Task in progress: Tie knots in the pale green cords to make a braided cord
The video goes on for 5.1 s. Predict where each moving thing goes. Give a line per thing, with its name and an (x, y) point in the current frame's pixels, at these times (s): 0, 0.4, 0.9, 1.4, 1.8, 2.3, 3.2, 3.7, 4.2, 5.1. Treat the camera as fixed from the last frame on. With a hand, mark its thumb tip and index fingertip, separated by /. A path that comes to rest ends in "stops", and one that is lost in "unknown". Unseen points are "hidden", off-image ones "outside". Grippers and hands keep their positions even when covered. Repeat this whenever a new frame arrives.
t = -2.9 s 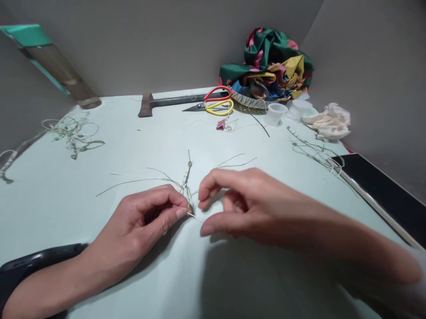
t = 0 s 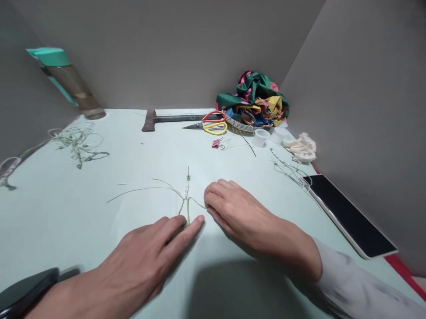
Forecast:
left hand: (166, 241)/(199, 222) (161, 244)/(201, 226) (166, 247)/(207, 222) (153, 267)/(206, 236) (164, 176)/(169, 177) (165, 180)/(166, 189) (178, 184)/(182, 192) (165, 178)/(174, 182) (165, 202)/(183, 195) (151, 201)/(167, 207)
right hand: (210, 205)/(211, 216) (205, 183)/(204, 185) (203, 185)/(201, 194) (189, 194)/(192, 187) (201, 192)/(199, 199) (202, 191)/(199, 200) stops

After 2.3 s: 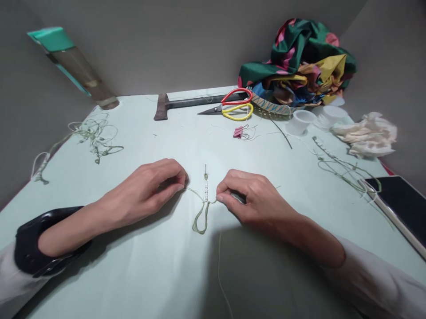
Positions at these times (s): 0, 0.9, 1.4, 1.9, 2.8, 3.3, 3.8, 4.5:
left hand: (179, 180)/(181, 189) (193, 185)/(198, 194) (179, 177)/(188, 183) (180, 205)/(199, 197) (165, 203)/(182, 210) (183, 184)/(196, 189) (183, 192)/(193, 194) (187, 196)/(196, 205)
right hand: (221, 193)/(218, 203) (221, 193)/(218, 202) (223, 193)/(219, 202) (223, 192)/(220, 202) (224, 193)/(221, 204) (224, 193)/(220, 203) (225, 196)/(222, 207) (223, 197)/(224, 211)

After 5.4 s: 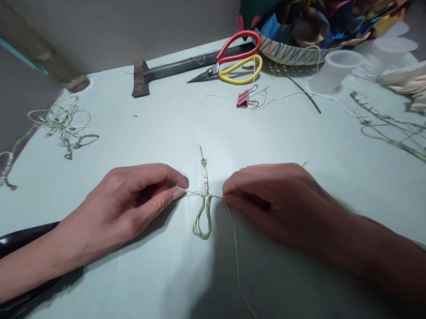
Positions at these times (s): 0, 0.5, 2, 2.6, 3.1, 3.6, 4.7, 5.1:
pale green and white braided cord: (206, 189) (207, 189) (207, 189) (206, 189) (207, 188) (213, 191) (204, 201) (191, 210)
left hand: (176, 182)/(185, 194) (170, 189)/(178, 192) (168, 191)/(179, 198) (186, 199)/(190, 204) (171, 210)/(200, 201) (129, 253)/(179, 238) (117, 293)/(154, 269) (112, 286)/(152, 277)

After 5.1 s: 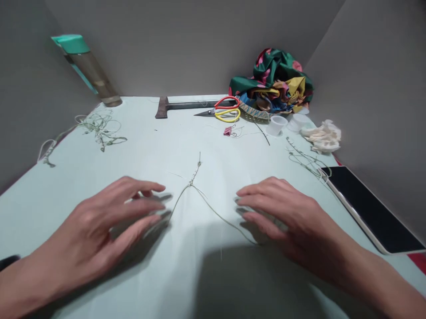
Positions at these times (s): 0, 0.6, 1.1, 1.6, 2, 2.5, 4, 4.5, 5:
pale green and white braided cord: (192, 181) (193, 177) (199, 174) (200, 172) (199, 171) (198, 172) (200, 170) (198, 174) (199, 174)
left hand: (147, 211)/(168, 211) (185, 177)/(188, 186) (197, 174)/(193, 185) (206, 171)/(196, 190) (205, 171)/(197, 186) (205, 173)/(187, 193) unknown
right hand: (245, 208)/(238, 216) (207, 181)/(206, 194) (211, 184)/(210, 187) (215, 193)/(211, 191) (215, 192)/(212, 192) (215, 195)/(217, 192) (205, 189)/(217, 195) (205, 185)/(203, 195) (204, 185)/(204, 195)

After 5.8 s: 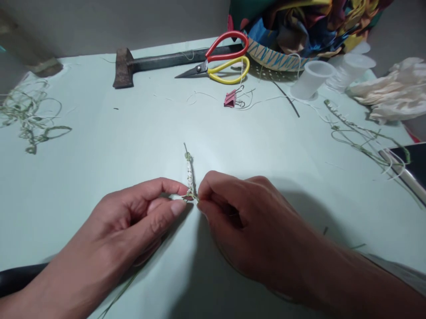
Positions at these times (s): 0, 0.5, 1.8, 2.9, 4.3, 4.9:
left hand: (181, 201)/(183, 200) (176, 206)/(167, 238) (183, 199)/(188, 201) (199, 195)/(176, 221) (186, 195)/(191, 208) (182, 200)/(186, 215)
right hand: (205, 204)/(211, 223) (215, 211)/(222, 219) (209, 195)/(215, 213) (218, 190)/(220, 209) (206, 198)/(222, 221) (216, 199)/(229, 215)

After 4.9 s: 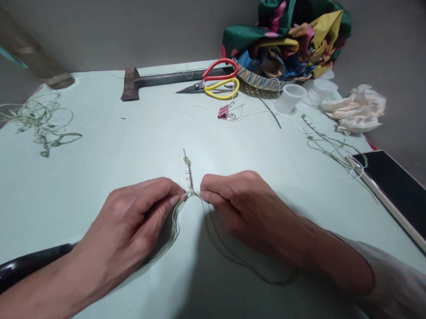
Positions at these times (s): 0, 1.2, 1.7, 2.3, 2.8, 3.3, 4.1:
left hand: (181, 196)/(185, 211) (199, 201)/(178, 213) (198, 191)/(184, 212) (198, 196)/(181, 214) (196, 203)/(170, 221) (194, 189)/(189, 206) (204, 192)/(176, 207)
right hand: (210, 196)/(221, 208) (207, 215)/(227, 224) (194, 207)/(194, 214) (209, 200)/(217, 212) (214, 202)/(224, 213) (212, 202)/(222, 210) (207, 198)/(214, 208)

